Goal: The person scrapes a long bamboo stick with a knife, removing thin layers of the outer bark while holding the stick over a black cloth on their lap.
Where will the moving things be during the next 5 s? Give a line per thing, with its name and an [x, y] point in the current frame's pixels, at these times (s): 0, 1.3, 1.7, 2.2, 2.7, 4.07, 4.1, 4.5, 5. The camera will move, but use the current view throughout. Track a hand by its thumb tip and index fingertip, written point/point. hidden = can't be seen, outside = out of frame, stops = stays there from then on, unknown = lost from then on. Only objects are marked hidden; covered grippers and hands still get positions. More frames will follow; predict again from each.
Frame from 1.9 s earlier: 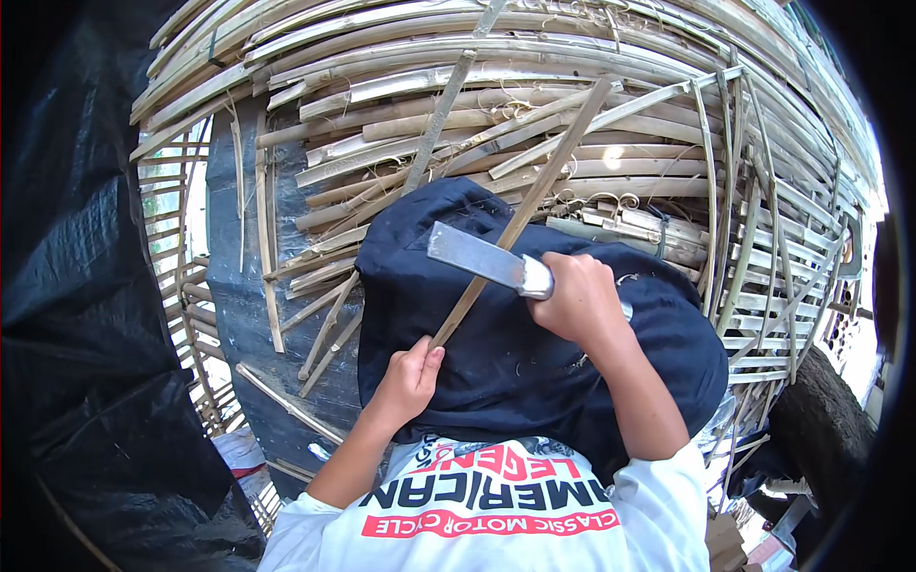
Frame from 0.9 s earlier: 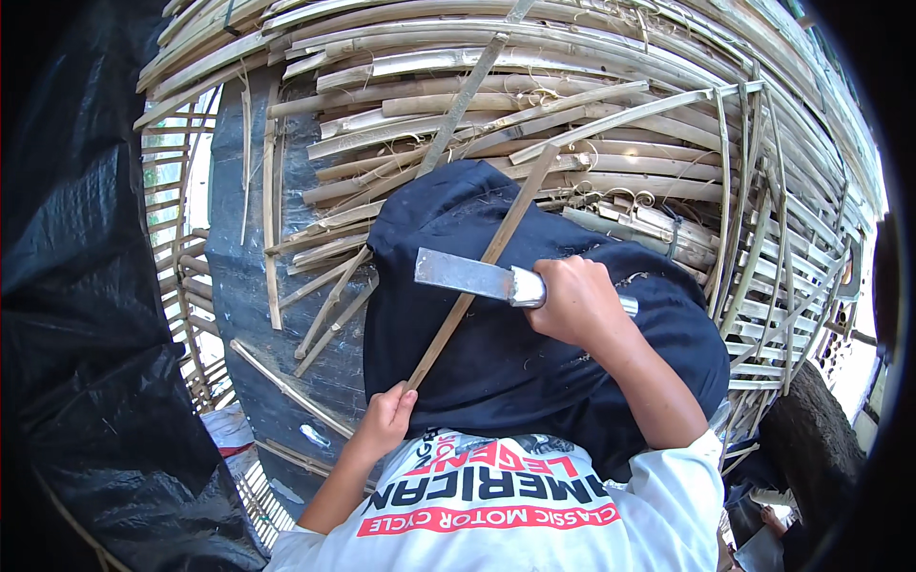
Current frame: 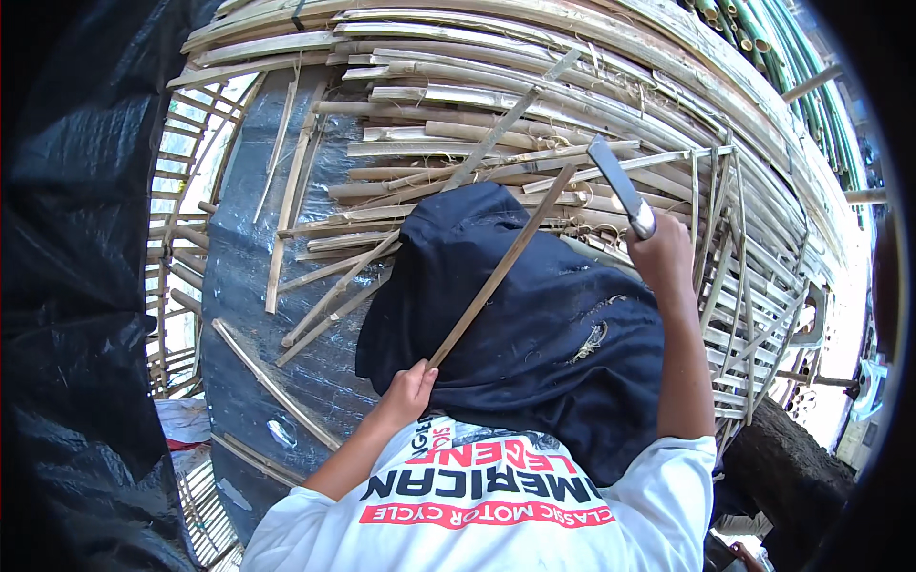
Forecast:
long bamboo stick: [504, 267] [512, 272] [498, 272] [508, 258] [514, 263] [528, 262] [532, 264] [529, 281] [532, 284]
flat-bladed metal knife: [634, 206] [634, 153] [519, 286] [565, 225] [548, 249] [642, 163] [679, 161] [630, 275] [609, 251]
right hand: [636, 227]/[641, 221] [640, 182]/[649, 189] [549, 297]/[554, 282] [581, 239]/[585, 223] [574, 260]/[580, 248] [632, 212]/[640, 212] [658, 183]/[667, 191] [603, 296]/[617, 294] [600, 265]/[602, 276]

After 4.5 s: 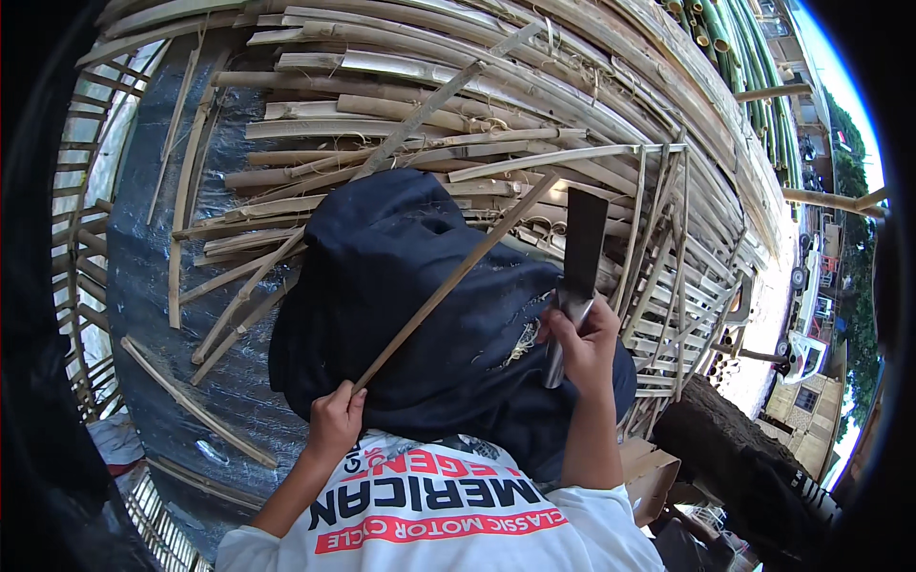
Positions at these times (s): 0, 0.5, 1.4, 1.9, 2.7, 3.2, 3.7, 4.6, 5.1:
long bamboo stick: [454, 280] [456, 283] [456, 303] [469, 294] [452, 277] [442, 265] [442, 255] [440, 267] [433, 264]
flat-bladed metal knife: [575, 289] [551, 258] [553, 273] [501, 315] [487, 320] [518, 247] [563, 211] [500, 288] [498, 283]
left hand: [364, 391]/[353, 401] [358, 384]/[347, 388] [369, 383]/[357, 385] [372, 384]/[358, 387] [360, 380]/[343, 401] [363, 367]/[347, 391] [364, 364]/[346, 388] [360, 364]/[344, 390] [351, 364]/[335, 391]
right hand: [544, 312]/[559, 308] [541, 275]/[541, 284] [537, 288]/[539, 290] [493, 333]/[498, 341] [498, 337]/[513, 314] [527, 274]/[540, 257] [570, 225]/[579, 213] [512, 291]/[516, 287] [503, 301]/[515, 293]

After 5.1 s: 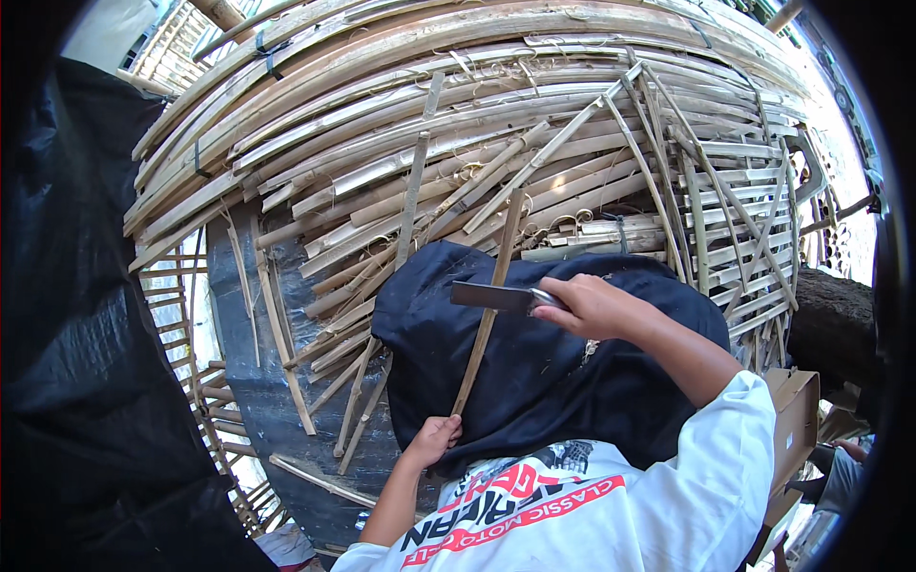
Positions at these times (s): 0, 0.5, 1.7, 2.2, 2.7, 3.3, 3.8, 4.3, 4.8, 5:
long bamboo stick: [491, 306] [498, 304] [429, 336] [537, 338] [493, 294] [498, 285] [514, 281] [514, 284] [508, 281] [513, 271]
flat-bladed metal knife: [531, 300] [528, 292] [667, 321] [670, 255] [579, 233] [537, 288] [571, 188] [585, 163] [586, 152] [563, 245]
left hand: [455, 414]/[450, 440] [461, 414]/[453, 437] [528, 321]/[542, 259] [481, 427]/[451, 390] [454, 408]/[451, 426] [462, 408]/[458, 425] [476, 404]/[471, 423] [475, 389]/[474, 406] stops
right hand: [539, 314]/[554, 301] [534, 307]/[543, 298] [632, 335]/[642, 322] [634, 259]/[644, 264] [571, 263]/[579, 241] [567, 276]/[564, 264] [579, 254]/[578, 237] [593, 176]/[596, 165] [599, 166]/[604, 159] [586, 232]/[582, 220]

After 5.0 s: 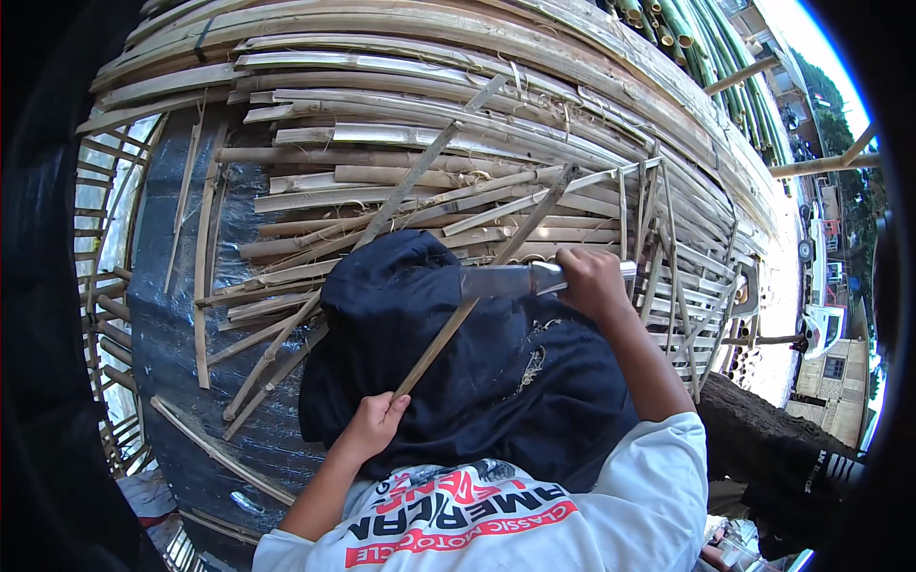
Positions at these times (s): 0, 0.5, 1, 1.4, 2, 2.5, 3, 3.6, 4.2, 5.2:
long bamboo stick: [481, 286] [466, 284] [471, 268] [526, 285] [487, 356] [518, 355] [533, 349] [473, 315] [521, 356] [459, 321]
flat-bladed metal knife: [535, 279] [573, 199] [535, 265] [582, 331] [631, 321] [640, 334] [636, 328] [655, 326] [660, 323] [617, 309]
left hand: [407, 395]/[396, 413] [399, 392]/[390, 412] [399, 386]/[387, 410] [399, 381]/[372, 392] [329, 446]/[297, 453] [371, 432]/[339, 442] [393, 435]/[365, 447] [377, 442]/[346, 446] [381, 441]/[348, 443] [379, 413]/[355, 428]
right hand: [560, 276]/[562, 264] [582, 215]/[584, 206] [562, 270]/[567, 258] [550, 335]/[546, 335] [610, 308]/[608, 291] [623, 314]/[620, 313] [626, 309]/[626, 307] [626, 322]/[638, 298] [635, 317]/[640, 294] [603, 348]/[616, 323]

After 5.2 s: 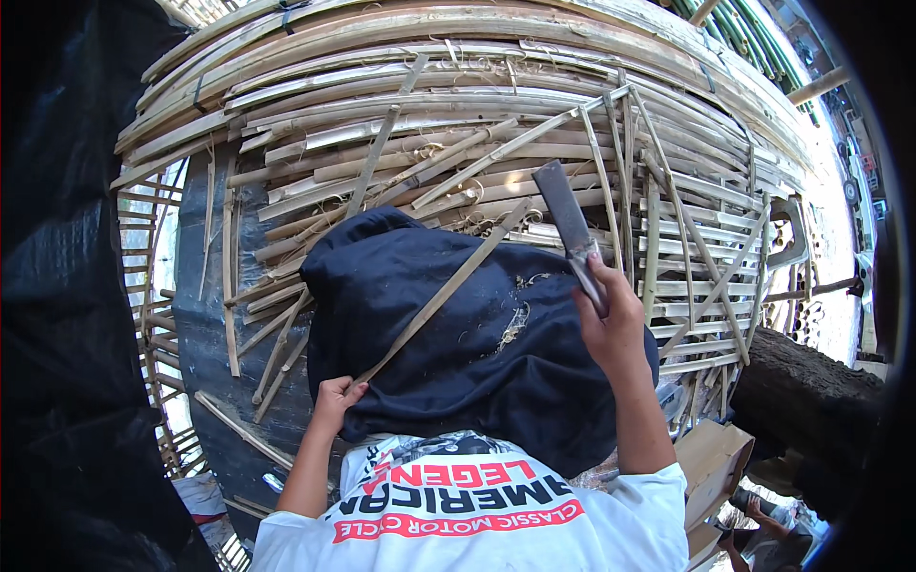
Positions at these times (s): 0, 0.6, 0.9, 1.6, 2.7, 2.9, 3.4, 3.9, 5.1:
long bamboo stick: [444, 293] [441, 301] [438, 309] [444, 290] [425, 275] [429, 268] [374, 227] [387, 253] [427, 267]
flat-bladed metal knife: [580, 249] [574, 255] [557, 260] [579, 236] [567, 270] [563, 293] [93, 118] [765, 174] [437, 307]
left hand: [368, 384]/[350, 400] [369, 385]/[350, 401] [369, 384]/[349, 401] [361, 380]/[348, 397] [351, 375]/[333, 391] [352, 371]/[334, 387] [327, 355]/[323, 369] [340, 364]/[327, 384] [357, 360]/[348, 396]
right hand: [575, 297]/[579, 264] [587, 295]/[584, 260] [574, 296]/[570, 263] [543, 240]/[556, 227] [531, 283]/[548, 272] [525, 319]/[542, 303] [135, 216]/[135, 171] [742, 176]/[751, 172] [440, 324]/[457, 297]

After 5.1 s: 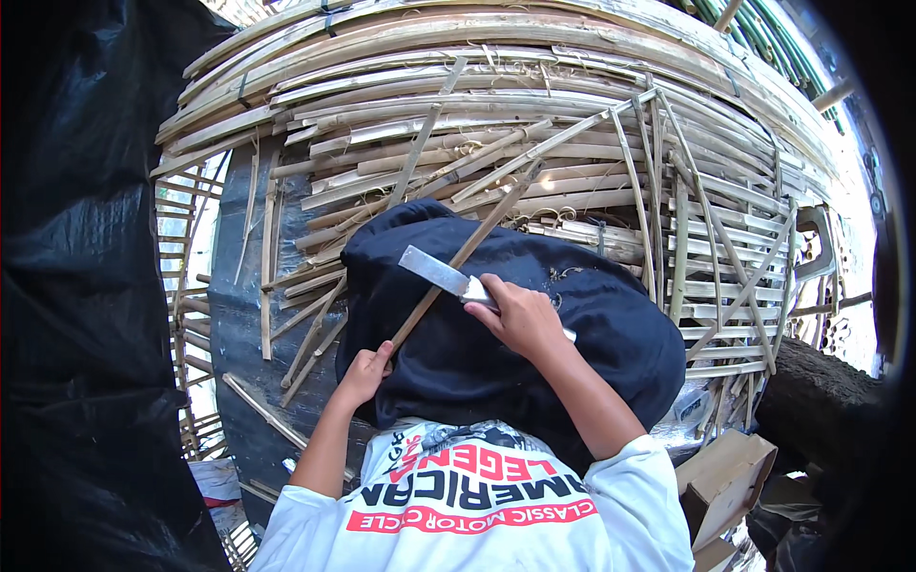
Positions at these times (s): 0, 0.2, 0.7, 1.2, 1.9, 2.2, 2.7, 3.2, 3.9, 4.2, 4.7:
flat-bladed metal knife: [471, 290] [504, 253] [512, 239] [482, 261] [504, 234] [468, 284] [496, 258] [504, 275] [499, 230] [511, 220] [475, 275]
left hand: [389, 341]/[377, 378] [389, 341]/[377, 378] [394, 346]/[380, 376] [394, 344]/[380, 377] [392, 341]/[378, 379] [387, 334]/[371, 369] [392, 330]/[376, 369] [392, 335]/[374, 374] [396, 325]/[383, 366] stops
right hand: [473, 306]/[491, 282] [498, 267]/[520, 254] [502, 254]/[532, 247] [476, 279]/[511, 269] [494, 251]/[526, 244] [467, 301]/[497, 278] [492, 276]/[522, 251] [494, 295]/[526, 278] [491, 248]/[523, 231] [501, 238]/[532, 221] [481, 288]/[503, 255]

